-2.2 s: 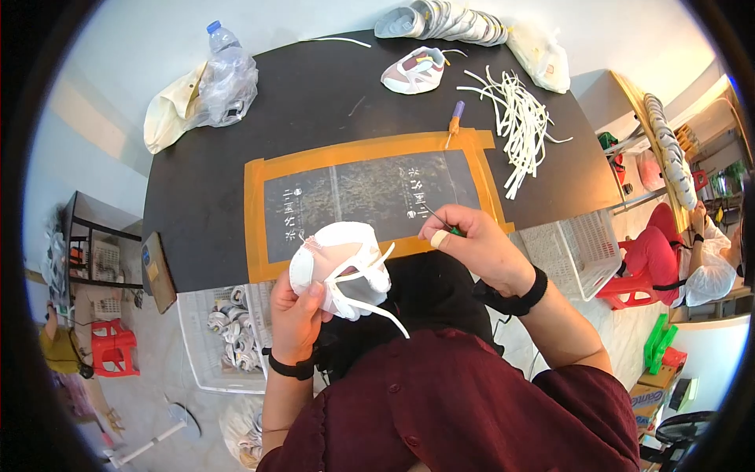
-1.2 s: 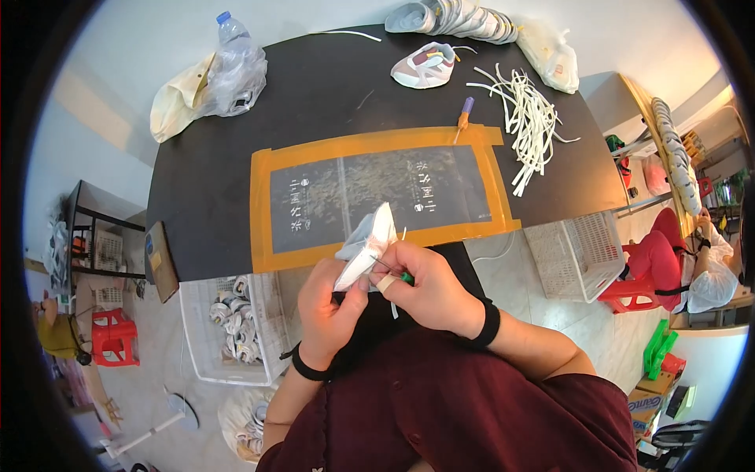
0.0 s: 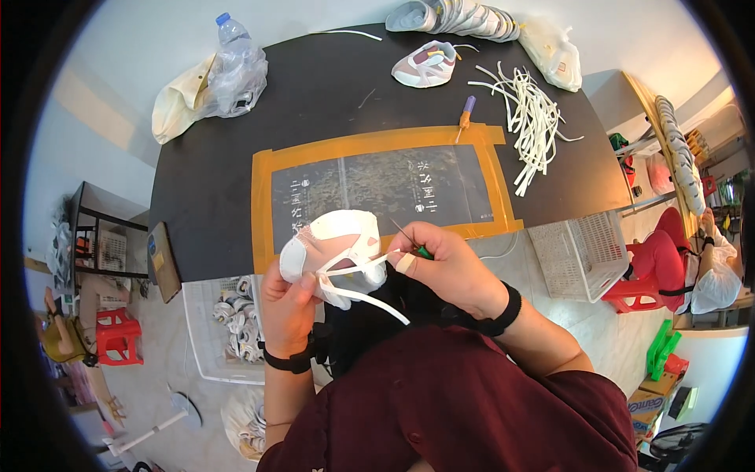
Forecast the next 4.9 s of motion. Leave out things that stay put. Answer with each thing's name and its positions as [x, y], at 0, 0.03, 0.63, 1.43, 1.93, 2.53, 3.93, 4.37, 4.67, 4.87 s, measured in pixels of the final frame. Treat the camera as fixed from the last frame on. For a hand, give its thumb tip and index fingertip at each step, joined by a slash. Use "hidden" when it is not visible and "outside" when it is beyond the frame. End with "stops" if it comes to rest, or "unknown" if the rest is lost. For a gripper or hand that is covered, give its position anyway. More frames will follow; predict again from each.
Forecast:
white and pink shoe upper: [335, 253] [335, 253] [322, 257] [315, 238] [315, 236] [321, 233] [324, 251] [367, 237] [369, 243] [373, 242]
green-handled lacing awl: [419, 248] [419, 248] [430, 206] [431, 265] [437, 260] [418, 278] [448, 250] [395, 268] [405, 276] [405, 277]
white shoelace: [342, 276] [342, 276] [329, 284] [327, 269] [325, 267] [336, 266] [359, 268] [383, 267] [390, 273] [390, 276]
left hand: [305, 271]/[303, 252] [305, 272]/[303, 251] [290, 281]/[293, 253] [281, 265]/[280, 234] [282, 265]/[278, 233] [291, 261]/[287, 231] [298, 286]/[291, 256] [358, 282]/[354, 266] [365, 281]/[359, 269] [369, 277]/[365, 269]
right hand: [392, 257]/[393, 255] [392, 257]/[394, 257] [399, 218]/[397, 212] [403, 286]/[399, 277] [412, 275]/[405, 264] [392, 294]/[387, 291] [420, 253]/[425, 243] [378, 282]/[390, 263] [380, 285]/[384, 272] [379, 286]/[389, 272]

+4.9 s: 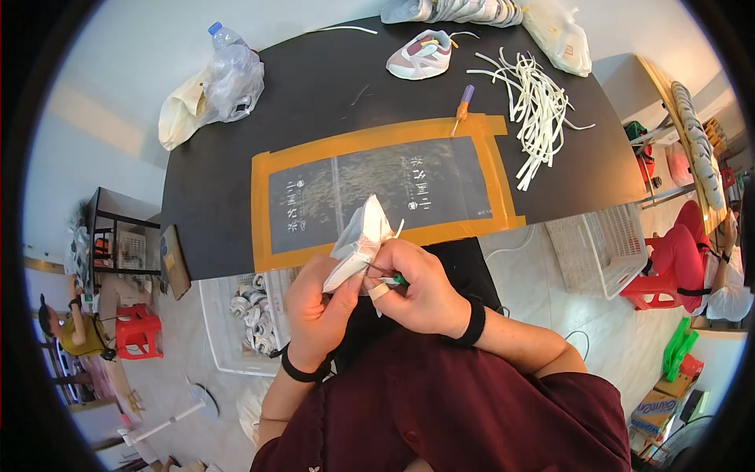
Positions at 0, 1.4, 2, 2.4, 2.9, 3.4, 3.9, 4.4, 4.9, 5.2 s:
white and pink shoe upper: [360, 242] [315, 265] [330, 281] [317, 243] [315, 219] [350, 243] [347, 217] [344, 216] [345, 221] [343, 223]
green-handled lacing awl: [393, 277] [433, 254] [390, 249] [399, 247] [412, 246] [411, 236] [416, 209] [404, 223] [399, 229] [398, 230]
white shoelace: [377, 276] [344, 283] [337, 300] [350, 227] [293, 203] [354, 228] [364, 216] [354, 224] [354, 229] [352, 231]
left hand: [356, 277]/[352, 269] [291, 305]/[278, 266] [305, 285]/[310, 261] [217, 260]/[256, 217] [276, 232]/[297, 203] [335, 261]/[337, 215] [345, 232]/[338, 202] [347, 236]/[338, 208] [349, 246]/[337, 217] [352, 245]/[338, 219]
right hand: [367, 286]/[376, 272] [405, 265]/[403, 252] [364, 267]/[357, 238] [367, 210]/[346, 210] [382, 245]/[378, 243] [377, 248]/[378, 241] [385, 220]/[384, 213] [371, 230]/[377, 224] [371, 235]/[379, 231] [369, 237]/[378, 233]

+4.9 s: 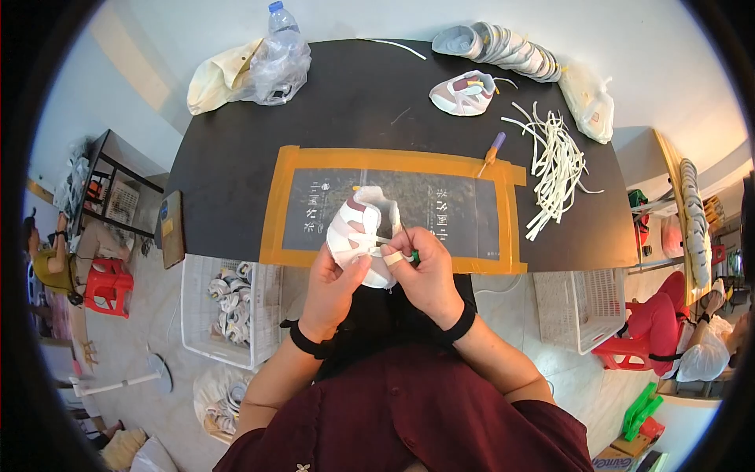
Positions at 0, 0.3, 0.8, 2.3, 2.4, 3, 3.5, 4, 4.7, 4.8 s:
white and pink shoe upper: [363, 234] [361, 235] [355, 200] [378, 211] [379, 211] [384, 202] [377, 204] [370, 205] [361, 232] [357, 237]
green-handled lacing awl: [413, 253] [412, 253] hidden hidden hidden hidden hidden hidden [410, 213] [397, 227]
white shoelace: [370, 243] [368, 244] [375, 210] hidden hidden hidden hidden hidden [366, 232] [365, 239]
left hand: [363, 258]/[356, 227] [366, 258]/[357, 230] [362, 223]/[353, 197] [388, 240]/[385, 225] [387, 243]/[385, 232] [395, 235]/[393, 232] [392, 237]/[388, 238] [386, 236]/[378, 239] [353, 240]/[355, 207] [353, 243]/[355, 208]
right hand: [385, 252]/[394, 250] [383, 254]/[393, 252] [409, 237]/[408, 236] [405, 242]/[405, 243] [405, 243]/[404, 245] [419, 225]/[416, 222] [415, 232]/[409, 225] [393, 225]/[392, 220] [392, 218]/[380, 207] [387, 229]/[372, 219]

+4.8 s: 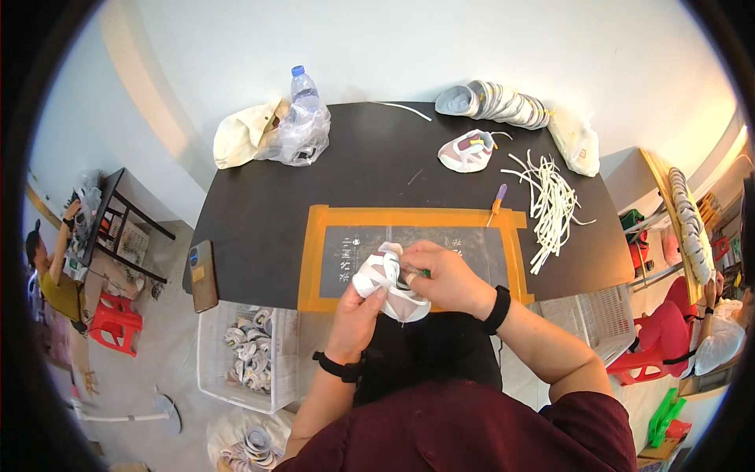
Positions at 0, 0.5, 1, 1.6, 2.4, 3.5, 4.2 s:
white and pink shoe upper: [387, 283] [389, 282] [392, 278] [395, 280] [395, 281] [379, 297] [390, 265]
green-handled lacing awl: [421, 273] [423, 274] [422, 269] [420, 266] hidden [436, 281] hidden
white shoelace: [394, 284] [396, 285] [401, 283] [405, 282] [401, 275] [387, 290] [400, 266]
left hand: [384, 289]/[383, 259] [385, 288]/[384, 261] [386, 282]/[382, 262] [390, 285]/[387, 263] [383, 284]/[383, 262] [368, 273]/[379, 261] [378, 298]/[378, 297]
right hand: [413, 274]/[400, 267] [414, 284]/[406, 285] [406, 282]/[400, 282] [410, 284]/[402, 284] [453, 241]/[454, 238] [419, 293]/[409, 291] [412, 287]/[409, 284]

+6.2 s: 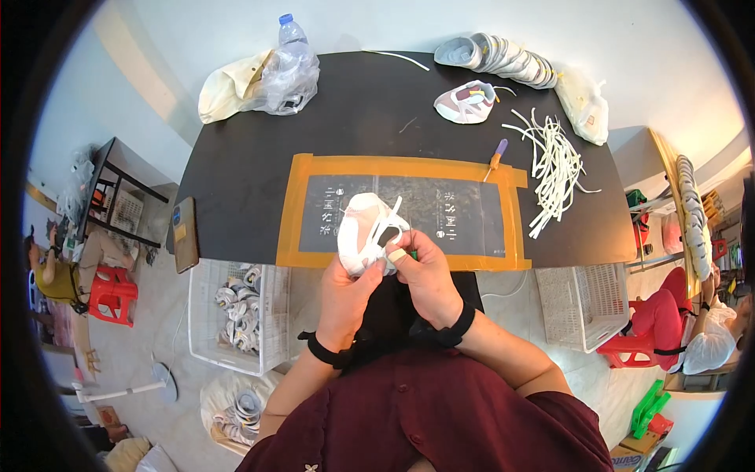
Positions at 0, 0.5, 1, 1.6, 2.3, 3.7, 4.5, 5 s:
white and pink shoe upper: [368, 232] [363, 225] [370, 212] [378, 212] [364, 210] [353, 206] stops
white shoelace: [382, 229] [380, 223] [386, 212] [398, 206] [383, 202] [368, 206] [366, 204] [370, 199]
left hand: [381, 262]/[375, 242] [374, 252]/[369, 234] [377, 236]/[374, 222] [378, 241]/[373, 234] [362, 235]/[364, 230] [345, 230]/[348, 227] stops
right hand: [389, 246]/[393, 248] [412, 247]/[413, 245] [405, 251]/[397, 238] [406, 251]/[405, 242] [377, 237]/[379, 228] [343, 234]/[345, 228] [350, 234]/[347, 233] [349, 232]/[352, 227]

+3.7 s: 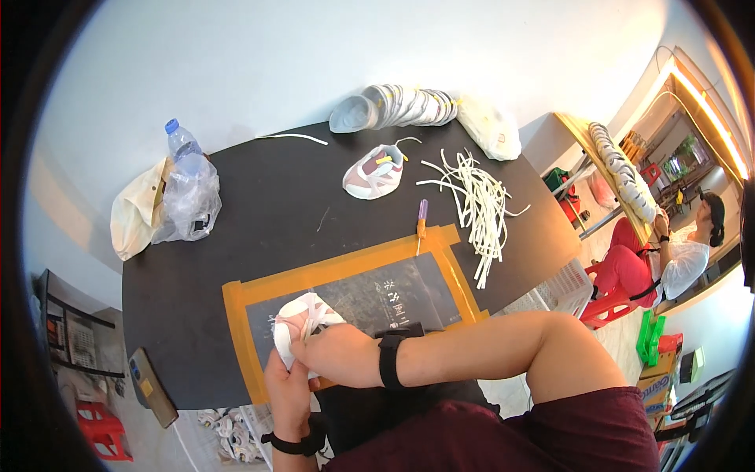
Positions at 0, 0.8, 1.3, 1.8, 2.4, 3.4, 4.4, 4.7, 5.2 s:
white and pink shoe upper: [300, 321] [297, 323] [295, 322] [296, 318] [326, 356] [325, 361] [349, 386] [326, 366] [328, 368]
green-handled lacing awl: hidden hidden hidden hidden [390, 364] [383, 377] hidden hidden [410, 359]
white shoelace: [314, 316] [312, 315] [313, 309] [312, 306] [330, 349] [331, 351] [329, 371] [353, 348] [337, 365]
left hand: [302, 347]/[303, 342] [301, 347]/[301, 339] [300, 347]/[300, 337] [305, 344]/[303, 335] [328, 374]/[323, 357] [324, 372]/[318, 359] [254, 402]/[308, 356] [352, 419]/[310, 358] [317, 390]/[317, 359]
right hand: [302, 354]/[301, 344] [308, 351]/[304, 347] [307, 351]/[307, 342] [310, 351]/[309, 332] [373, 369]/[361, 361] [374, 379]/[368, 373] [368, 344]/[347, 343] [363, 330]/[346, 335] [379, 367]/[373, 359]

